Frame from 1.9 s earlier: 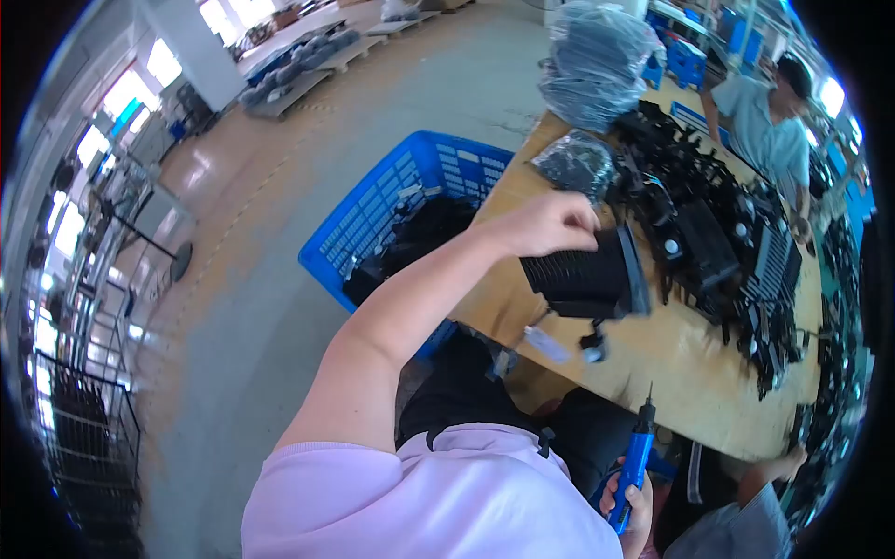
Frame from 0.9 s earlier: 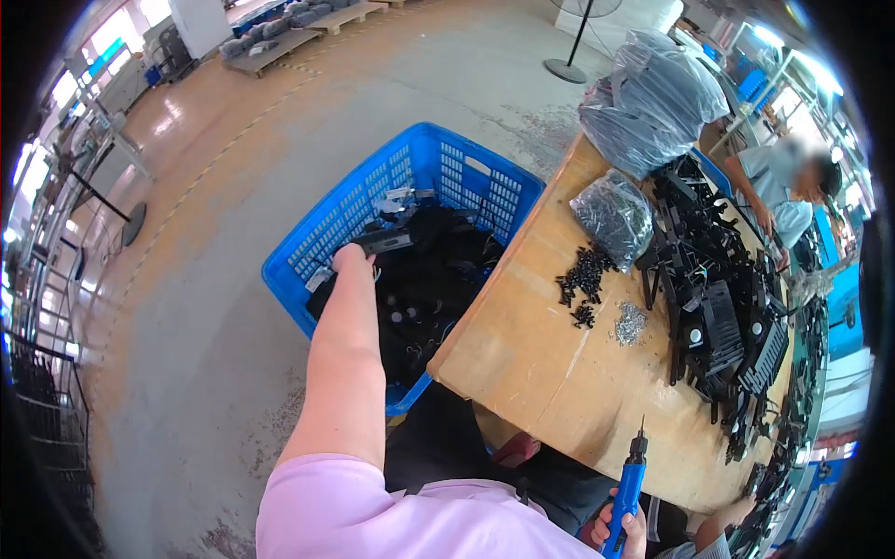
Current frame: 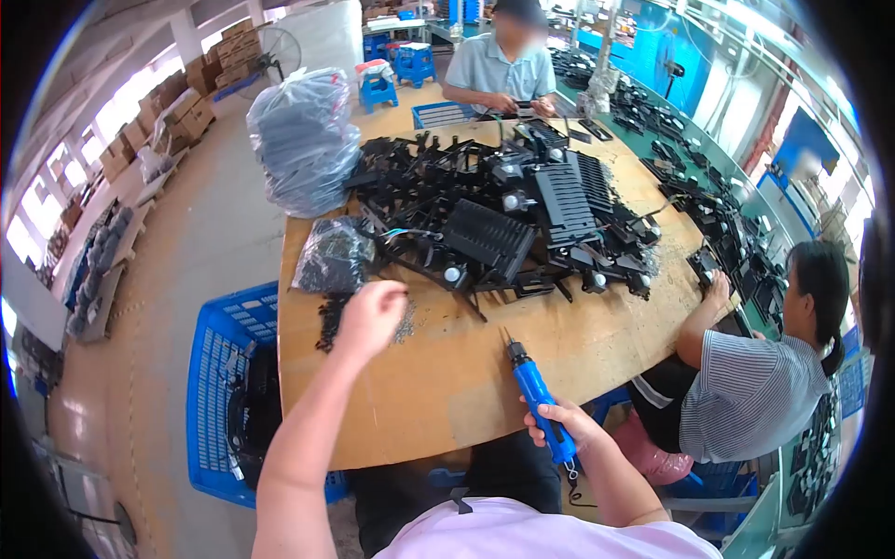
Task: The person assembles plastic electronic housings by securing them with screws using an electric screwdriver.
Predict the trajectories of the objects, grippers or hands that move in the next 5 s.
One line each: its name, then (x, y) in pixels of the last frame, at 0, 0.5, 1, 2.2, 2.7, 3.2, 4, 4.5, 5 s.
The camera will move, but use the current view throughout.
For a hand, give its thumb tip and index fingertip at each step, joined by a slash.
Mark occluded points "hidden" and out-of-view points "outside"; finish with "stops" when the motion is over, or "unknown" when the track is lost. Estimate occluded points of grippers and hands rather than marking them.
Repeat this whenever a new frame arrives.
black ribbed housing with sensor: (487, 236) (486, 229) (495, 221) (433, 417) (443, 414) (438, 399) stops
black U-shaped bracket: hidden hidden hidden hidden hidden hidden (394, 261) (367, 412) (409, 427)
left hand: (399, 299)/(399, 288) (511, 252)/(496, 218) (498, 226)/(493, 213) (388, 458)/(412, 444) (470, 454)/(469, 429) (415, 350)/(426, 341) (400, 234)/(387, 232) (434, 451)/(426, 456) (470, 457)/(462, 462)
right hand: (541, 409)/(524, 399) (557, 405)/(525, 398) (555, 409)/(525, 400) (559, 403)/(527, 395) stops

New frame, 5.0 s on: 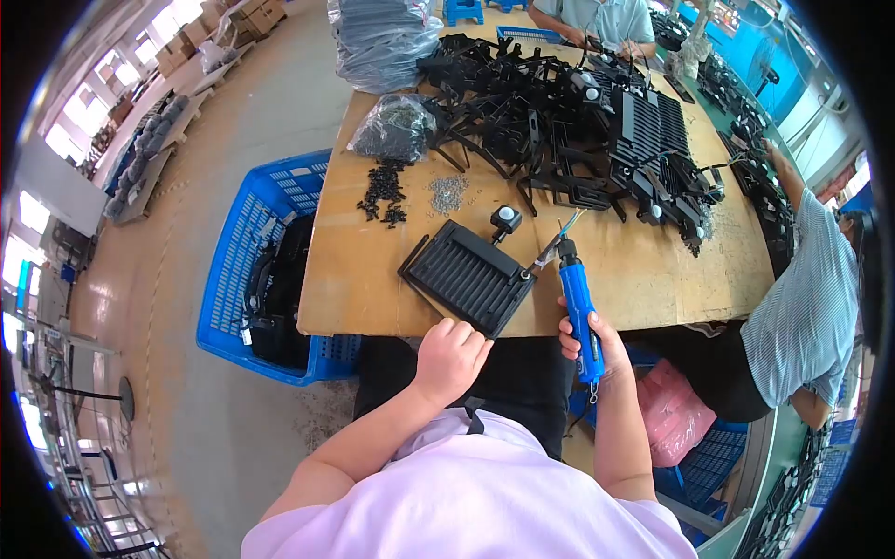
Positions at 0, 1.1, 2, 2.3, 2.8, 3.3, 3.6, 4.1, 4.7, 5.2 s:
blue electric screwdriver: (580, 310) (575, 311) (575, 296) (568, 284) (563, 276) (571, 291) (611, 329) (514, 388) (501, 399) (514, 407)
black ribbed housing with sensor: (468, 277) (444, 277) stops
black U-shaped bracket: (432, 302) (394, 283) (397, 273) stops
small black screw: hidden hidden hidden hidden hidden hidden hidden (411, 281) (425, 308) (433, 323)
left hand: (487, 345)/(477, 348) (451, 340)/(466, 301) (403, 226)/(401, 217) (404, 215)/(400, 216) (396, 191)/(399, 190) (359, 218)/(360, 213) (341, 248)/(349, 252) (396, 276)/(407, 275) (416, 305)/(421, 301) (424, 320)/(430, 317)
right hand: (595, 313)/(564, 300) (589, 318)/(565, 303) (588, 296)/(562, 292) (580, 285)/(554, 286) (563, 277)/(540, 282) (577, 281)/(552, 286) (624, 347)/(596, 307) (522, 447)/(502, 389) (513, 450)/(492, 402) (544, 448)/(498, 414)

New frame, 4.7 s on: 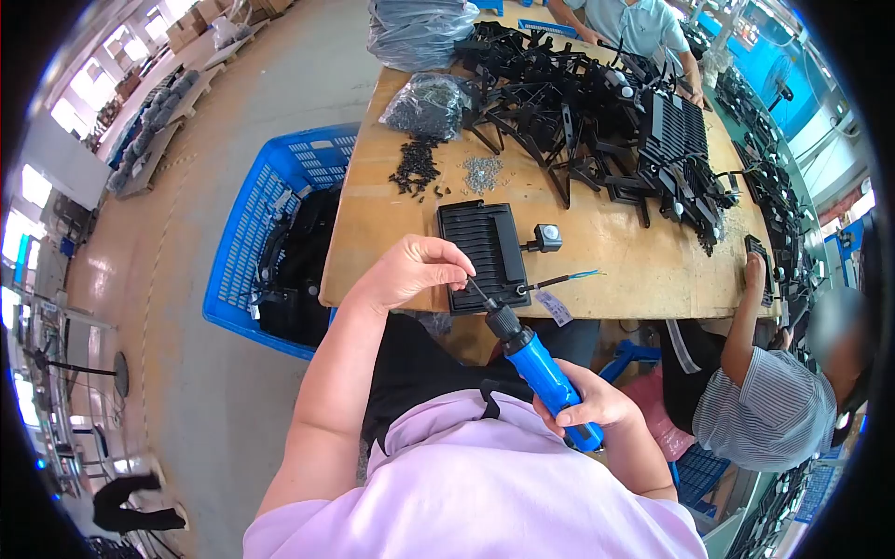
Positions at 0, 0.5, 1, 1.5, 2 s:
blue electric screwdriver: (543, 375) (556, 383) (562, 376) (560, 370) (584, 363)
small black screw: (471, 279) (480, 294) (497, 285) (498, 284) (532, 266)
left hand: (463, 276)/(468, 273) (471, 291)/(478, 289) (489, 284)/(494, 280) (492, 274)/(498, 276) (479, 324)/(489, 272)
right hand: (558, 424)/(529, 379) (589, 422)/(535, 391) (594, 411)/(538, 383) (587, 404)/(538, 374) (607, 399)/(561, 368)

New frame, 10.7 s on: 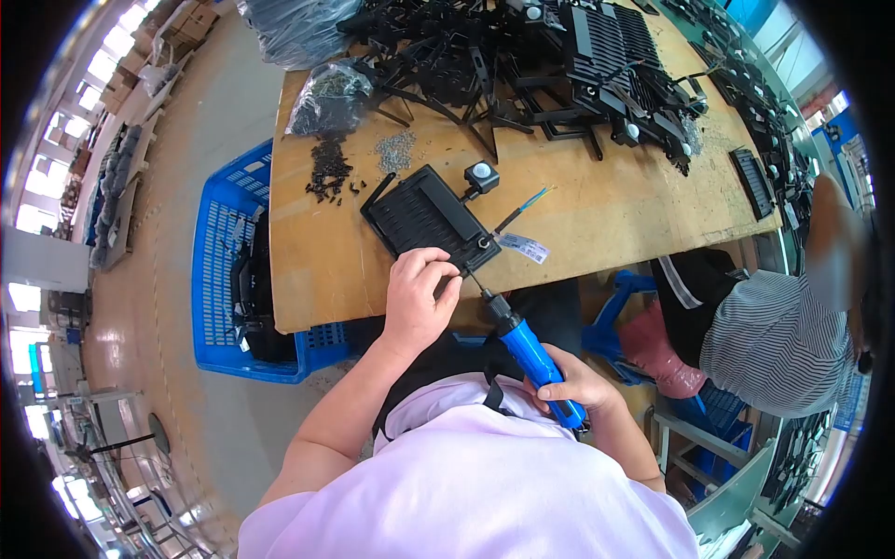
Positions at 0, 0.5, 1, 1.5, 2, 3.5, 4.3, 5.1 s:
black U-shaped bracket: (385, 240) (388, 273) (388, 273) (388, 273) (388, 273) (381, 265) (398, 257) (405, 250)
left hand: (451, 280)/(450, 273) (382, 161)/(381, 154) (408, 156)/(406, 156) (418, 208)/(419, 200) (445, 267)/(447, 257) (459, 271)/(460, 260) (458, 290)/(464, 274) (457, 287)/(461, 273)

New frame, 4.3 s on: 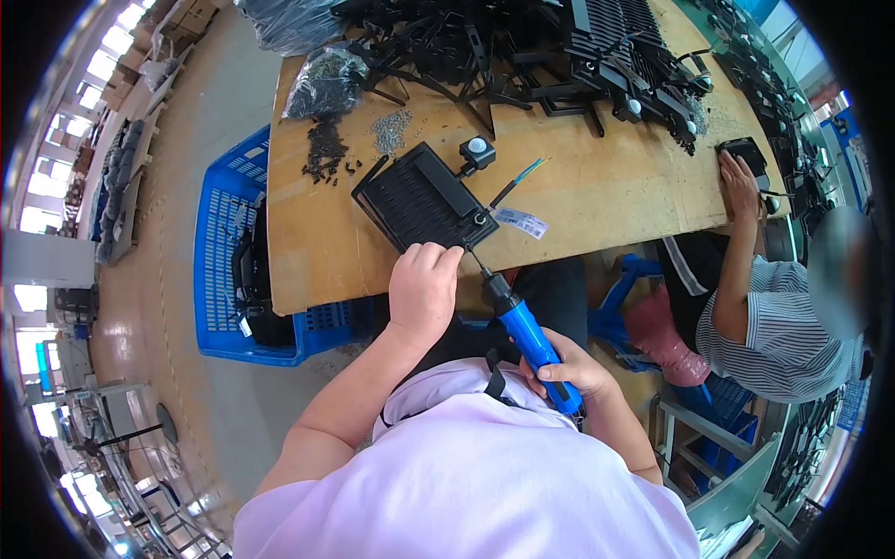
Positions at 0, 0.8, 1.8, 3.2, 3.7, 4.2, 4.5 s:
blue electric screwdriver: (533, 342) (531, 340) (529, 337) (539, 332) (602, 349) (595, 326) (580, 316)
black ribbed housing with sensor: (427, 204) (427, 204) (426, 207) (426, 206) (431, 222) (378, 222) (416, 221)
black U-shaped bracket: (380, 228) (389, 221) (379, 204) (380, 211) (366, 233) (332, 186) (381, 175)
left hand: (453, 267)/(459, 251) (452, 265)/(456, 250) (451, 197)/(457, 176) (455, 200)/(459, 179) (488, 274)/(484, 264) (344, 270)/(345, 248) (357, 232)/(368, 211)
right hand: (540, 377)/(521, 346) (540, 374)/(516, 339) (533, 374)/(514, 341) (551, 365)/(523, 338) (600, 390)/(586, 341) (595, 362)/(583, 316) (579, 355)/(569, 307)

